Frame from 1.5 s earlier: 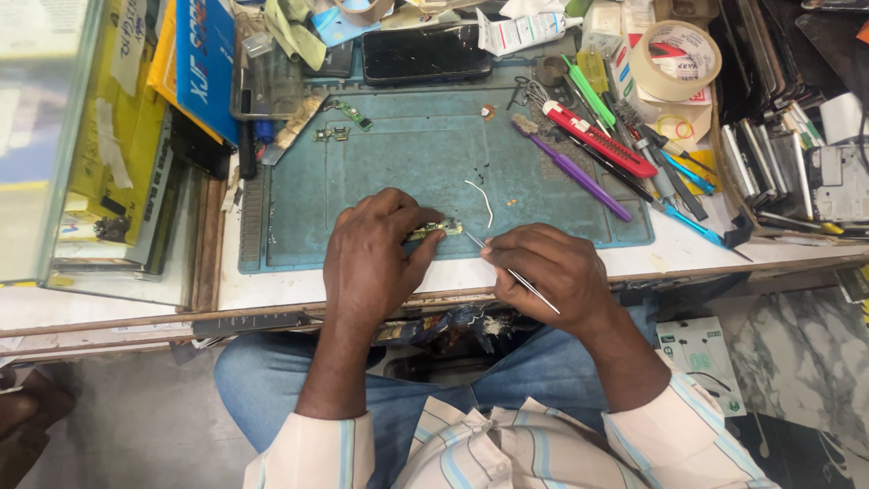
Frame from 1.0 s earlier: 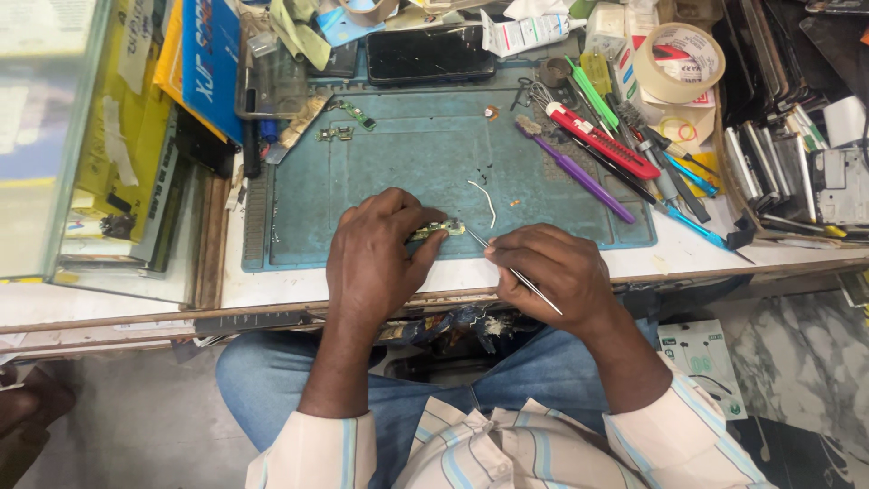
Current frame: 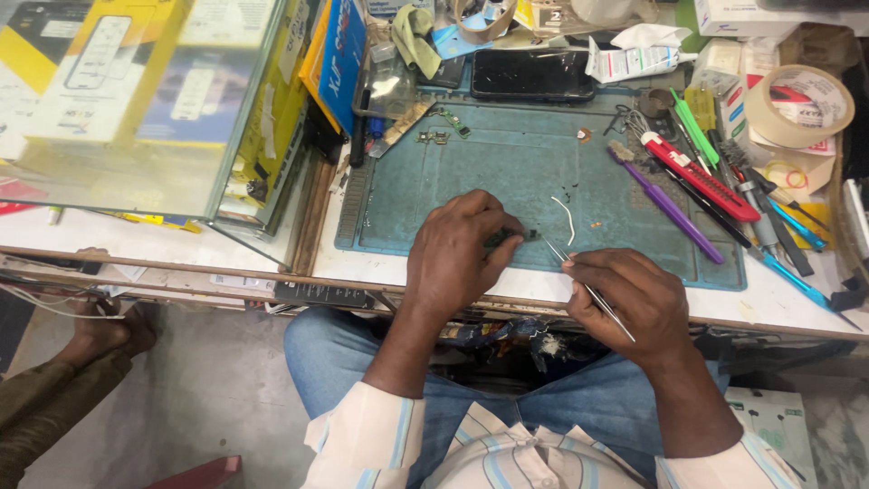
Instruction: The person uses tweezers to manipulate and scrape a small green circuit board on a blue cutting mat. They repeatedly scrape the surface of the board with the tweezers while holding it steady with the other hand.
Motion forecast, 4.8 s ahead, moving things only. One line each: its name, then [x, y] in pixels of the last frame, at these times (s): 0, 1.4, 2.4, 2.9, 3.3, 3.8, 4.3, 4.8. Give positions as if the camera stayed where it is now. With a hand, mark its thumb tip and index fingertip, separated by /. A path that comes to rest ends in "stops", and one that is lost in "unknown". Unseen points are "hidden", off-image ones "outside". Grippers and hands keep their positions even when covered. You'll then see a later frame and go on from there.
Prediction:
small green circuit board: [519, 236] [520, 222] [531, 227] [533, 233] [542, 242] stops
metal tweezers: [591, 291] [594, 287] [591, 288] [602, 277] [607, 273] [606, 274] [604, 288] [604, 291]
left hand: [515, 240]/[512, 230] [521, 242]/[519, 231] [508, 238]/[527, 218] [521, 245]/[529, 223] [521, 249]/[534, 219] [521, 250]/[517, 240] [520, 248]/[514, 242] [525, 257]/[515, 246]
right hand: [572, 280]/[573, 272] [579, 275]/[578, 264] [579, 278]/[573, 261] [589, 271]/[580, 249] [583, 267]/[589, 245] [583, 264]/[591, 241] [578, 271]/[582, 258] [576, 274]/[580, 262]

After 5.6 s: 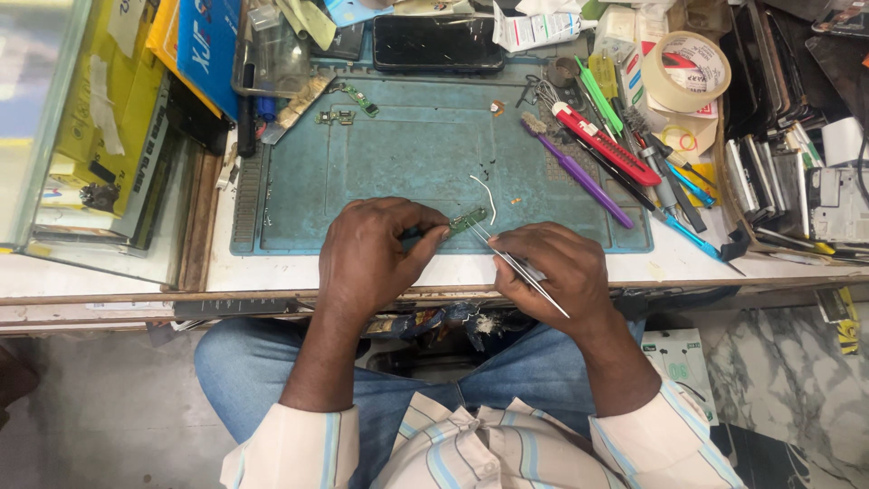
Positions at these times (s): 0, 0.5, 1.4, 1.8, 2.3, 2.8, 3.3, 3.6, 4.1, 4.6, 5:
right hand: [495, 259]/[500, 245] [490, 260]/[491, 248] [486, 260]/[483, 248] [483, 261]/[480, 248] [485, 260]/[483, 245] [487, 260]/[481, 241] [491, 252]/[485, 236] [493, 253]/[488, 235] [489, 265]/[488, 252] [489, 269]/[487, 254] [496, 259]/[500, 237]

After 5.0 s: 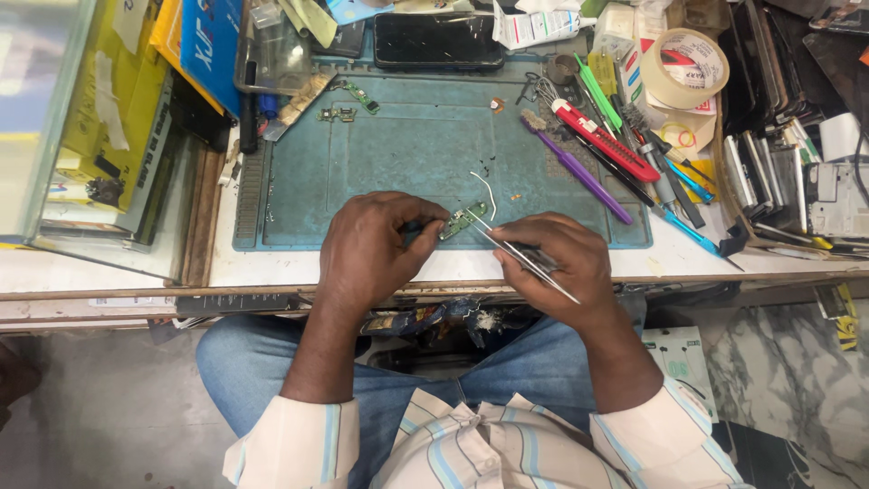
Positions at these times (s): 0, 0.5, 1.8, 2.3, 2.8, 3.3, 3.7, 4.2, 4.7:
right hand: [496, 254]/[499, 232] [506, 250]/[506, 229] [485, 248]/[488, 232] [480, 251]/[486, 236] [482, 250]/[486, 232] [481, 257]/[487, 241] [474, 258]/[484, 250] stops

